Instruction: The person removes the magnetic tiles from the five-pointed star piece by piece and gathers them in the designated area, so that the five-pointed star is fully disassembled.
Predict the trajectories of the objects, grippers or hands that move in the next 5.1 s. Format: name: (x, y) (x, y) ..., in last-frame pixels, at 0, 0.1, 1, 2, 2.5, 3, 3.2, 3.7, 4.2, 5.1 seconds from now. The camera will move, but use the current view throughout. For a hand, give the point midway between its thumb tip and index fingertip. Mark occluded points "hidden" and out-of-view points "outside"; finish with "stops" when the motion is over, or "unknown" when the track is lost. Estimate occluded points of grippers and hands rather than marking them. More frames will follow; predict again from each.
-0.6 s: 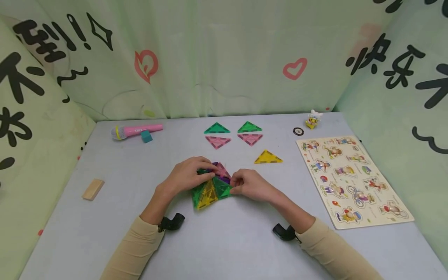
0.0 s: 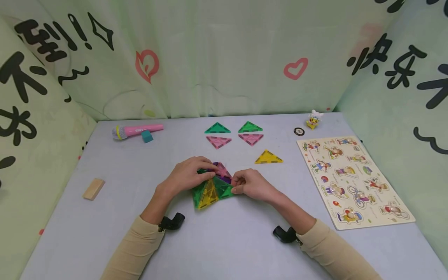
green triangular magnetic tile: (223, 189) (223, 189) (223, 189) (252, 184) (270, 174) stops
left hand: (223, 172) (223, 171) (223, 172) (222, 172) (222, 171) (222, 171) (222, 172) (220, 170) (195, 169) (191, 171)
right hand: (238, 188) (238, 188) (238, 189) (266, 176) (282, 166) (284, 169) (284, 169) (279, 163) (245, 169) (218, 168)

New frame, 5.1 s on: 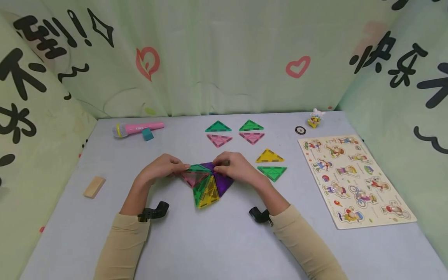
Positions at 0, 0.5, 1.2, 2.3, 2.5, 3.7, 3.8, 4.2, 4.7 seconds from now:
teal-green triangular magnetic tile: (198, 169) (201, 169) (200, 167) (191, 140) (187, 133) stops
left hand: (192, 170) (194, 171) (195, 170) (189, 145) (185, 137) (183, 139) (185, 144) (195, 165) (196, 174)

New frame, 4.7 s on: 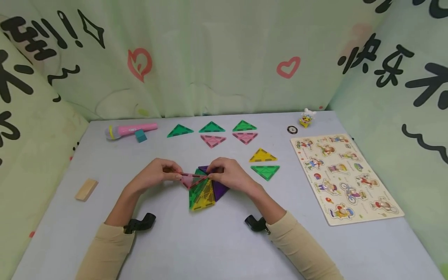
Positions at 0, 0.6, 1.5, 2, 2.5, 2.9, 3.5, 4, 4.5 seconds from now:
pink triangular magnetic tile: (190, 180) (188, 176) (182, 157) (183, 145) stops
left hand: (190, 175) (187, 170) (180, 154) (181, 142) (181, 140) (183, 149) (202, 188) (207, 189) (209, 189)

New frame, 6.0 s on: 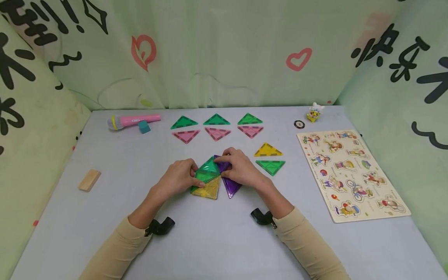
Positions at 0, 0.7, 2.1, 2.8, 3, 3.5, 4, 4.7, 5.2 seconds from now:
green triangular magnetic tile: (203, 178) (203, 177) (204, 175) (205, 182) (203, 182) (198, 175) (202, 177) (193, 169) (166, 161)
left hand: (208, 178) (208, 177) (209, 175) (208, 178) (206, 178) (201, 171) (208, 172) (200, 164) (175, 156)

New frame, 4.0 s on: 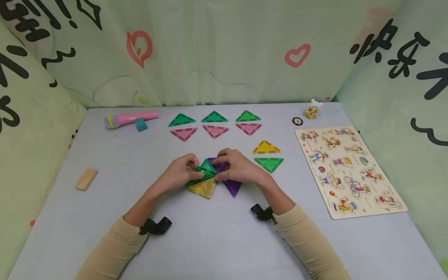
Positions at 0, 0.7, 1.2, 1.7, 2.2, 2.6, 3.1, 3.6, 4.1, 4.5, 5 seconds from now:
green triangular magnetic tile: (200, 175) (190, 167) (164, 160) (165, 154) stops
left hand: (206, 170) (198, 162) (173, 154) (172, 149) (200, 181) (205, 190) (205, 190) (204, 189) (204, 189) (201, 188) (200, 188)

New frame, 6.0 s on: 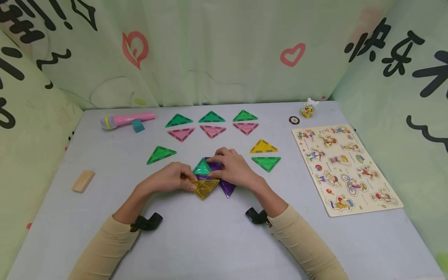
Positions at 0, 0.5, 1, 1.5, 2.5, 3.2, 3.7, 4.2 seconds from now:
yellow triangular magnetic tile: (204, 187) (202, 188) (186, 184) (163, 170) stops
cluster of purple, teal and pink magnetic tiles: (213, 173) (213, 173) (213, 175) (216, 177) (222, 178) (223, 180) (221, 183) (221, 185)
left hand: (204, 186) (203, 188) (185, 181) (163, 172) (181, 168) (220, 172) (218, 176) (216, 172)
right hand: (214, 168) (214, 169) (213, 170) (217, 171) (224, 173) (225, 172) (225, 174) (227, 170)

